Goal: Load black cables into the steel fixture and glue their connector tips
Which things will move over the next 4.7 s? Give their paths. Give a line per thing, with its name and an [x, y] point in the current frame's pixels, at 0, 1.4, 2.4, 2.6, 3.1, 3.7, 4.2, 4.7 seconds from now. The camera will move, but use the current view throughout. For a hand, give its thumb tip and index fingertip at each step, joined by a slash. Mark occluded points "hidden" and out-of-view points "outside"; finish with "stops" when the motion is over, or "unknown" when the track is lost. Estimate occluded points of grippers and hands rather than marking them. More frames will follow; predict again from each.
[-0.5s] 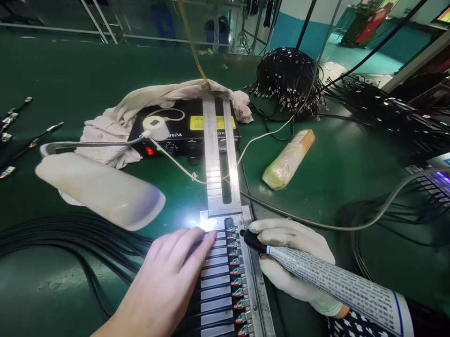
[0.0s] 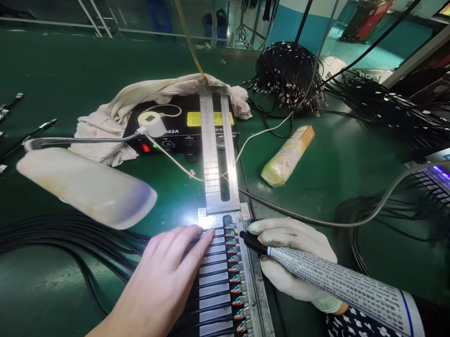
black glue syringe with white printed label: [329, 276] [328, 273] [327, 271] [331, 276] [334, 284] stops
right hand: [263, 252]/[259, 246] [261, 250]/[259, 241] [258, 250]/[258, 241] [263, 253]/[263, 243] [263, 263]/[261, 251] [268, 266]/[263, 256] [264, 265]/[262, 252] [266, 262]/[264, 251]

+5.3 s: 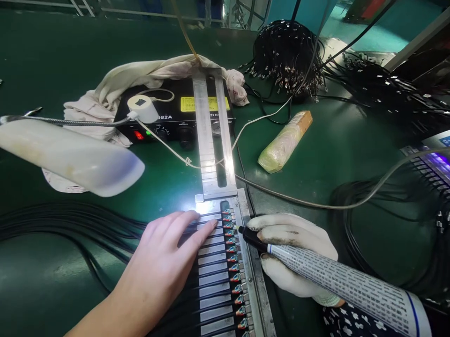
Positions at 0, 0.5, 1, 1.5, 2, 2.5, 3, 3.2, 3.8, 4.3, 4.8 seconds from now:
black glue syringe with white printed label: [332, 275] [332, 277] [333, 277] [331, 272] [339, 282] [338, 293] [338, 293] [341, 295] [340, 294] [338, 291] [352, 323]
right hand: [261, 256]/[258, 243] [266, 254]/[260, 245] [266, 254]/[260, 245] [263, 255]/[260, 241] [265, 261]/[264, 245] [266, 266]/[263, 254] [266, 269]/[262, 254] [268, 269]/[264, 257] [268, 267]/[264, 258] [264, 264]/[261, 252] [277, 284]/[273, 275]

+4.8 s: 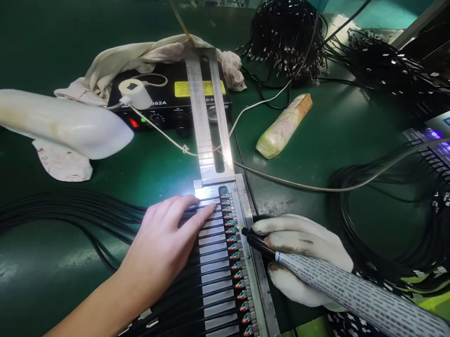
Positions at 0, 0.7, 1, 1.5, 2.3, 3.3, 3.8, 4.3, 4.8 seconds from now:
black glue syringe with white printed label: [341, 286] [339, 279] [339, 279] [336, 275] [355, 301] [347, 295] [345, 291] [342, 286] [348, 311]
right hand: [273, 257]/[268, 249] [268, 251]/[263, 245] [270, 252]/[264, 246] [267, 250]/[263, 243] [281, 265]/[275, 257] [274, 266]/[269, 258] [274, 262]/[267, 255] [269, 258]/[266, 251] [277, 278]/[272, 269]

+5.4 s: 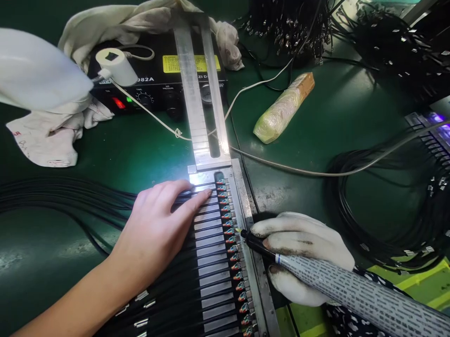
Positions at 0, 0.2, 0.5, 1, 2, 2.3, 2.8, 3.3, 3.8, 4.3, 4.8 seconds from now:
black glue syringe with white printed label: [342, 286] [342, 285] [340, 282] [339, 278] [347, 300] [351, 304] [351, 302] [361, 316] [354, 318] stops
right hand: [275, 257]/[269, 253] [276, 257]/[269, 251] [275, 254]/[268, 250] [273, 252]/[266, 247] [275, 266]/[269, 259] [279, 269]/[270, 265] [279, 267]/[272, 261] [283, 277]/[278, 271] [279, 284]/[271, 274] [281, 288]/[273, 279] [284, 285]/[273, 278]

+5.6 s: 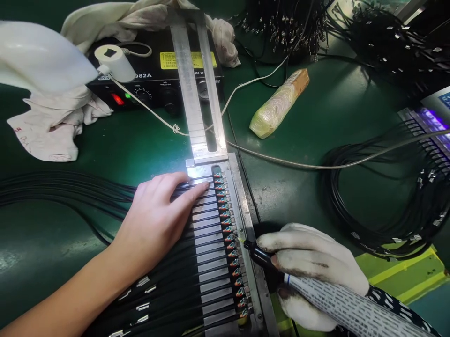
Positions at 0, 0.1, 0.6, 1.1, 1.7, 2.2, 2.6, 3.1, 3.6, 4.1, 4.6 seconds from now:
black glue syringe with white printed label: [346, 305] [342, 307] [340, 299] [345, 306] [344, 304] [341, 302] [357, 323] [351, 326] [353, 333] stops
right hand: [281, 280]/[273, 269] [280, 285]/[272, 273] [272, 278]/[266, 269] [270, 284]/[267, 272] [276, 286]/[266, 270] [277, 278]/[267, 268] [281, 296]/[275, 283] [273, 300]/[269, 283] [278, 308]/[270, 288] [274, 300]/[269, 284] [284, 303]/[273, 284]

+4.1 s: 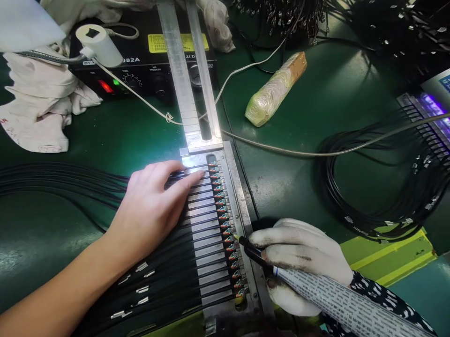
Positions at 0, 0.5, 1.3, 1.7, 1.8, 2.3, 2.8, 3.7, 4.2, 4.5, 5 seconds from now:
black glue syringe with white printed label: [337, 299] [340, 298] [345, 315] [348, 319] [348, 319] [345, 314] outside outside outside [355, 334] outside
right hand: [266, 277]/[262, 264] [275, 278]/[266, 263] [275, 291]/[266, 274] [276, 292]/[268, 282] [277, 294]/[268, 281] [273, 290]/[267, 274] [294, 318]/[278, 297] [274, 308]/[268, 293] [277, 310]/[269, 294] [276, 306]/[268, 288] [283, 316]/[273, 291]

